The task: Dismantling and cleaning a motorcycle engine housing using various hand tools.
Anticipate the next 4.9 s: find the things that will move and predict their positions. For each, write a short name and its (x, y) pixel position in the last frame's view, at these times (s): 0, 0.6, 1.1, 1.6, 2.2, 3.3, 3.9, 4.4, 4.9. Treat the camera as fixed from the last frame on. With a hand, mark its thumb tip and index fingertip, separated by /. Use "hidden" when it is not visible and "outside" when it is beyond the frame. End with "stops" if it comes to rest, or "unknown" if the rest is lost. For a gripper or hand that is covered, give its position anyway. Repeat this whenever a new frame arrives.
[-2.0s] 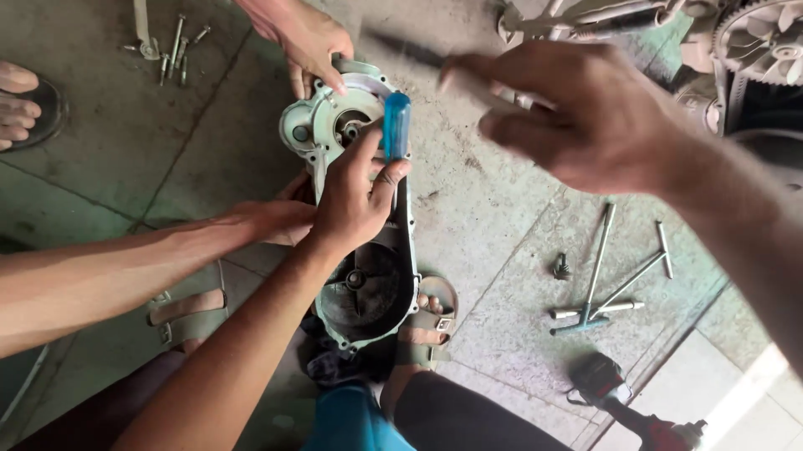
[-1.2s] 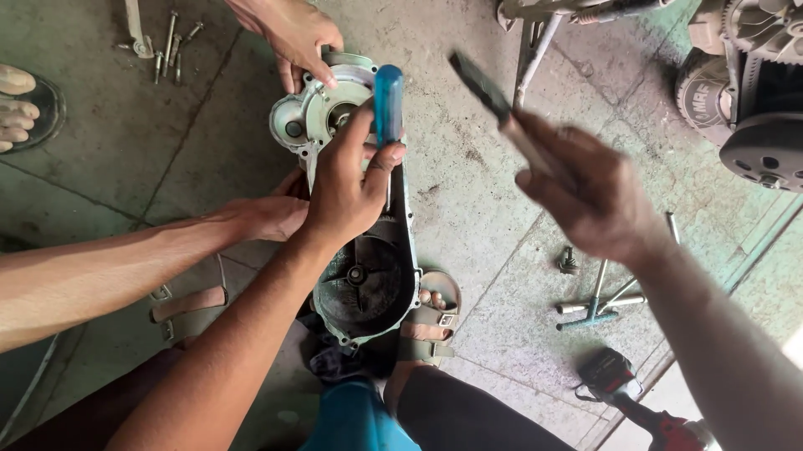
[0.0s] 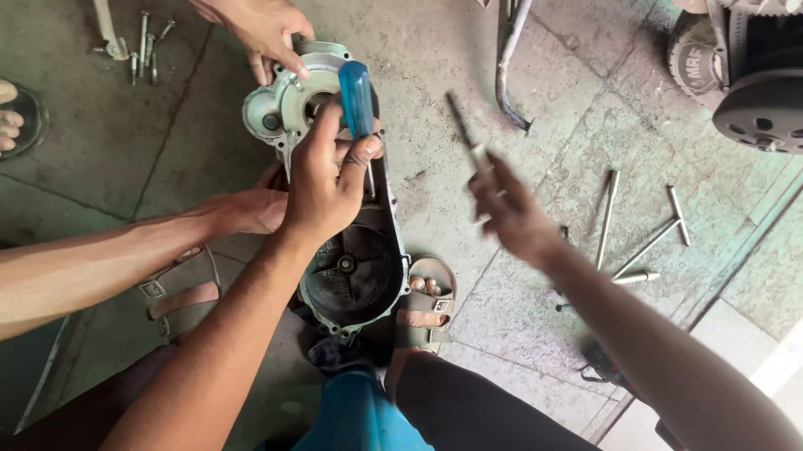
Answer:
silver engine housing cover: (341, 207) (341, 207) (341, 207) (341, 207) (341, 207) (341, 207) (352, 191) (338, 190) (343, 202)
blue-handled screwdriver: (361, 129) (390, 156) (441, 221) (523, 298) (323, 245) (435, 236) (500, 205) (471, 221) (451, 255)
pink-handled pliers: (477, 153) (402, 234) (416, 214) (429, 196) (471, 182) (488, 204) stops
left hand: (372, 137)/(361, 100) (398, 166)/(391, 124) (439, 219)/(453, 205) (520, 295)/(540, 282) (342, 240)/(320, 244) (433, 251)/(412, 225) (335, 257)/(296, 213) (301, 265)/(268, 207) (305, 218)/(306, 161)
right hand: (475, 188)/(483, 152) (376, 255)/(397, 221) (405, 248)/(407, 226) (441, 212)/(449, 188) (501, 202)/(493, 185) (467, 231)/(458, 210) (501, 242)/(490, 230) (483, 230)/(471, 226) (463, 259)/(453, 241)

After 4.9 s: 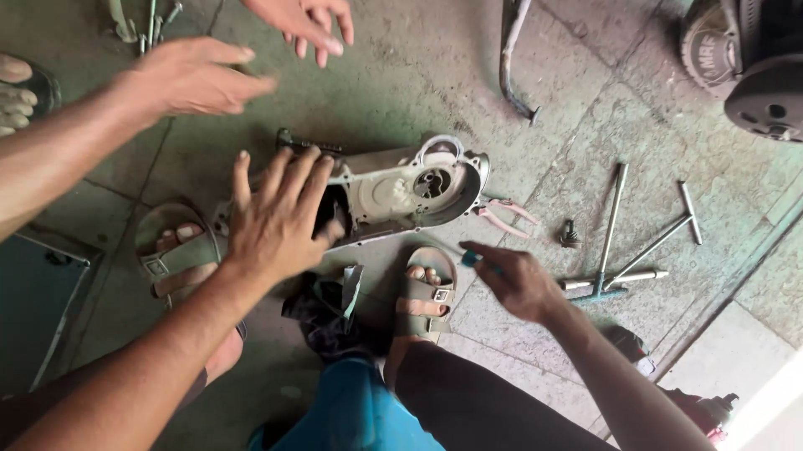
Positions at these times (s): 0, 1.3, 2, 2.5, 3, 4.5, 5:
silver engine housing cover: (358, 200) (362, 195) (362, 194) (364, 196) (365, 200) (415, 325) (415, 325)
blue-handled screwdriver: (462, 256) (425, 252) (423, 252) (402, 266) (485, 278) (482, 325) (373, 296)
left hand: (320, 216)/(323, 160) (343, 247)/(333, 170) (343, 246)/(336, 170) (347, 246)/(338, 173) (387, 220)/(323, 151) (454, 324)/(486, 314) (373, 318)/(360, 287)
right hand: (474, 260)/(464, 242) (444, 261)/(433, 253) (441, 259)/(430, 248) (417, 290)/(407, 258) (504, 298)/(489, 274) (505, 398)/(490, 340) (487, 256)/(512, 214)

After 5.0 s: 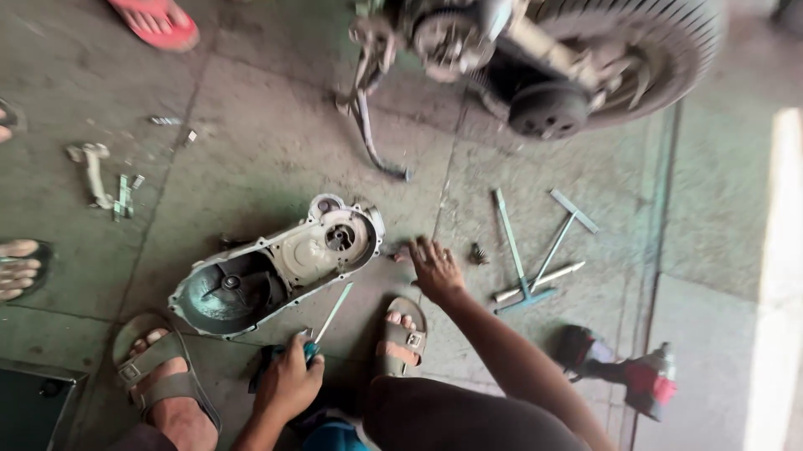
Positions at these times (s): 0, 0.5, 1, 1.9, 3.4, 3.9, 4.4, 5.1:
blue-handled screwdriver: (317, 338) (376, 311) (370, 312) (346, 309) (315, 373) (355, 336) (327, 299) outside
pink-handled pliers: (401, 254) (425, 347) (408, 358) (405, 337) (430, 351) (409, 321) (438, 291) (438, 291)
left hand: (320, 355)/(307, 336) (367, 330)/(351, 324) (340, 326)/(343, 309) (326, 335)/(320, 323) (316, 388)/(300, 368) (351, 350)/(337, 348) (332, 325)/(315, 335) outside
right hand: (412, 280)/(411, 238) (419, 360)/(417, 351) (405, 370)/(400, 361) (410, 377)/(404, 367) (436, 374)/(430, 351) (422, 352)/(410, 329) (475, 271)/(474, 260) outside

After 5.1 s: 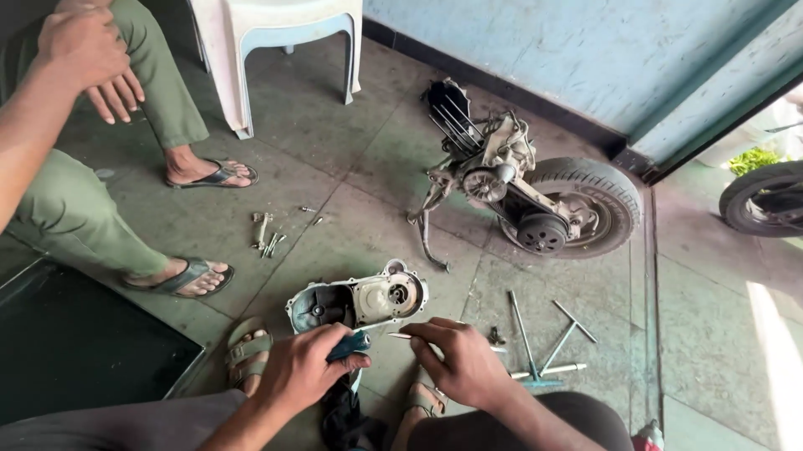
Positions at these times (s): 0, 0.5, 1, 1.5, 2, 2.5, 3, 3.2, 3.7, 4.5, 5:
silver engine housing cover: (358, 301) (358, 301) (358, 301) (358, 301) (358, 301) (356, 320) (367, 358) (360, 371) (363, 387) (361, 382) (360, 380)
blue-handled screwdriver: (370, 338) (372, 366) (369, 377) (380, 390) (459, 321) (437, 348) (427, 352) (424, 357) (382, 337) stops
left hand: (367, 359)/(345, 340) (366, 389)/(343, 359) (357, 397)/(342, 367) (371, 406)/(353, 381) (419, 356)/(417, 336) (322, 330)/(313, 308) (336, 397)/(334, 386) (343, 340)/(330, 359) (343, 324)/(354, 315) (339, 322)/(353, 321) (340, 322)/(354, 322)
right hand: (415, 343)/(405, 332) (401, 386)/(383, 350) (412, 378)/(418, 377) (399, 396)/(395, 388) (438, 330)/(433, 322) (447, 356)/(449, 348) (441, 362)/(442, 350) (433, 361)/(432, 347) (394, 342)/(395, 335) (399, 338)/(399, 335) (394, 339)/(391, 330)

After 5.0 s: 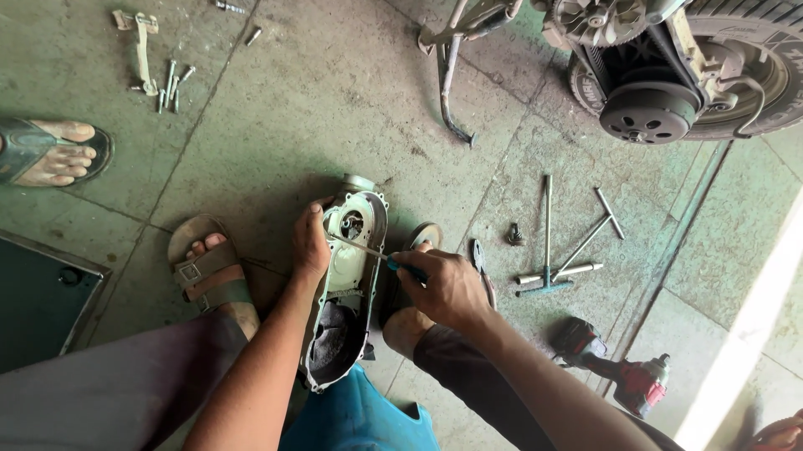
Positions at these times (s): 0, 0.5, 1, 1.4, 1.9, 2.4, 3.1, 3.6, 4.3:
blue-handled screwdriver: (386, 258) (385, 263) (388, 250) (393, 255) (397, 253) (394, 251) (397, 250) (404, 230) (399, 228)
left hand: (314, 209)/(332, 202) (315, 210)/(329, 204) (318, 210)/(327, 206) (323, 210)/(330, 217) (327, 209)/(333, 219) (329, 213)/(335, 217) (330, 213)/(334, 218) (321, 211)/(327, 217) (337, 213)/(344, 206)
right hand: (403, 274)/(397, 256) (401, 278)/(391, 258) (397, 253)/(397, 249) (408, 273)/(391, 242) (407, 268)/(421, 260) (406, 259)/(421, 269) (405, 264)/(411, 245) (413, 239)/(424, 230) (410, 231)/(411, 219)

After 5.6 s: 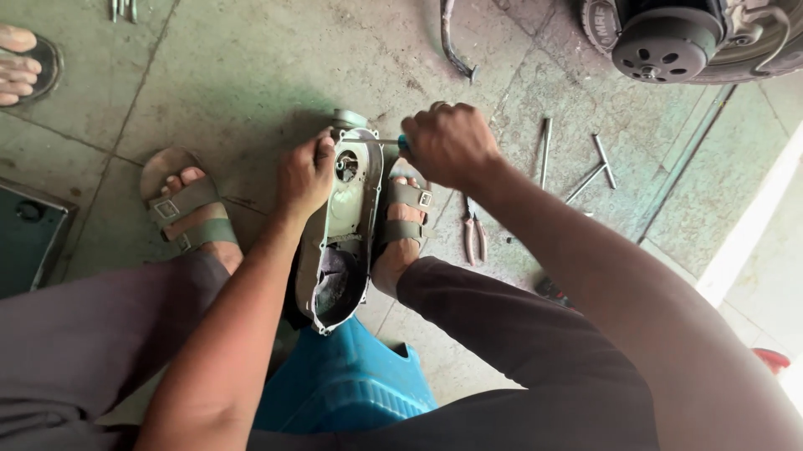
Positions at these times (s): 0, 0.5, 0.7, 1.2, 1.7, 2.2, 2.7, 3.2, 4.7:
blue-handled screwdriver: (395, 142) (399, 137) (397, 136) (410, 151) (419, 191) stops
left hand: (329, 139)/(333, 129) (331, 140)/(334, 129) (329, 141)/(333, 131) (331, 142)/(334, 132) (328, 137)/(328, 135) (326, 137)/(324, 138) (325, 143)/(324, 141) (333, 161)/(316, 148) (331, 173)/(319, 151)
right hand: (406, 142)/(438, 147) (397, 147)/(437, 158) (404, 133)/(418, 121) (416, 164)/(431, 145) (428, 199)/(434, 188) (427, 197)/(435, 186) (426, 189)/(435, 198) (422, 187)/(436, 203) (422, 195)/(438, 193)

